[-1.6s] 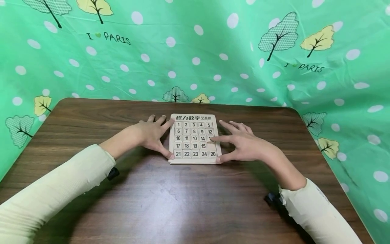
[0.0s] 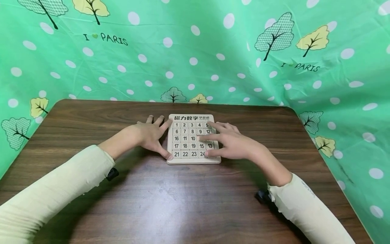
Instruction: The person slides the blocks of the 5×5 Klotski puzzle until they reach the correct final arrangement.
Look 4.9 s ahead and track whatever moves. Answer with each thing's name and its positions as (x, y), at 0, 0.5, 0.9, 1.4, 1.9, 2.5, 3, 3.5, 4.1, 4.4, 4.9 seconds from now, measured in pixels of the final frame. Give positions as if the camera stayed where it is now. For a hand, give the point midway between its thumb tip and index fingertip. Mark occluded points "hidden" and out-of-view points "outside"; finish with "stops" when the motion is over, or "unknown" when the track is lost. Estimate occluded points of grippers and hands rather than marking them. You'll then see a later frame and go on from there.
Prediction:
wooden number tile 10: (193, 138) (199, 138) (201, 138) hidden hidden hidden hidden hidden (201, 138) stops
wooden number tile 11: (185, 138) (185, 138) (185, 138) (190, 139) stops
wooden number tile 16: (177, 138) (177, 138) (177, 138) (177, 138) (177, 138) (183, 138) stops
wooden number tile 7: (185, 131) (185, 131) (185, 131) (185, 131) (185, 131) (185, 131) (185, 131) (185, 131) (180, 132) (178, 132) (177, 132)
right hand: (209, 147) (207, 148) (205, 147) (197, 148) (197, 147) (192, 147) (187, 142) (185, 147) unknown

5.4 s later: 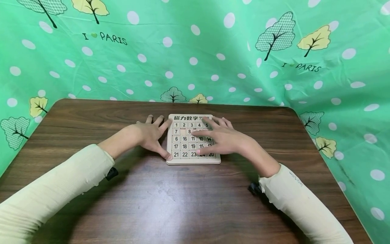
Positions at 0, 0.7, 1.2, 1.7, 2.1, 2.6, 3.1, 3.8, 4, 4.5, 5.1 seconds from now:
wooden number tile 9: hidden (200, 132) (197, 131) (192, 132) stops
right hand: (200, 143) (207, 142) (207, 143) (208, 140) (217, 141) (213, 143) (217, 146) (215, 142) (215, 142) (210, 147) (211, 143)

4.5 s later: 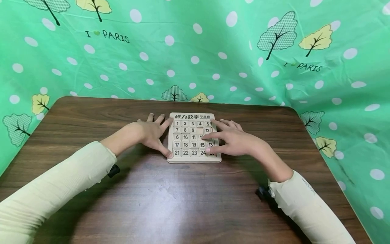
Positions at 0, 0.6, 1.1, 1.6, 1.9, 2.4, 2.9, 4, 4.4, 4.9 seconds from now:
wooden number tile 14: (210, 137) (210, 137) (210, 137) (210, 137) (210, 138) (202, 138) stops
wooden number tile 10: (202, 137) (202, 137) (202, 136) (201, 131) (201, 130) (201, 130) (201, 130) (201, 130) (209, 130) hidden
right hand: (211, 146) (212, 142) (211, 143) (212, 140) (219, 144) (214, 144) (218, 141) (210, 140) (216, 139) (202, 138)

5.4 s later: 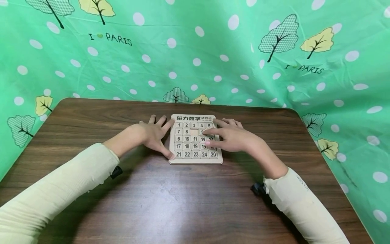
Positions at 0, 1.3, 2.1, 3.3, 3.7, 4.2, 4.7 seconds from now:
wooden number tile 16: (187, 139) (187, 139) (187, 139) (187, 139) (187, 139) (187, 139) (179, 138)
wooden number tile 7: (179, 131) (179, 131) (187, 132) stops
right hand: (210, 139) (190, 140) (193, 141) (203, 137) (209, 144) (198, 151) (188, 151)

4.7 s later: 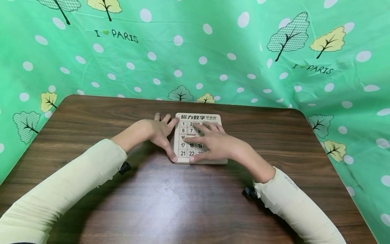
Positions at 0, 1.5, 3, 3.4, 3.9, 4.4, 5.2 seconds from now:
wooden number tile 11: (202, 139) (202, 139) (202, 139) (202, 139) (202, 139) (195, 138) (190, 138)
wooden number tile 16: (183, 138) (183, 138) (183, 138) (183, 138) (183, 138) (184, 140) (183, 145)
wooden number tile 18: (191, 145) (191, 145) (200, 145) stops
wooden number tile 17: (183, 145) (183, 145) (183, 145) (184, 145) (192, 145) stops
right hand: (193, 150) (209, 153) (208, 152) (194, 154) (201, 153) (192, 148) (198, 148)

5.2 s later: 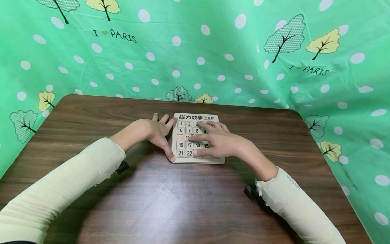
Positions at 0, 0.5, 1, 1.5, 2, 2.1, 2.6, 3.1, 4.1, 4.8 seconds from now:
wooden number tile 19: hidden (197, 138) (190, 138) stops
wooden number tile 15: (206, 146) (206, 146) (206, 146) (206, 146) (206, 146) (206, 146) (206, 146) (206, 146) (207, 146) (214, 146)

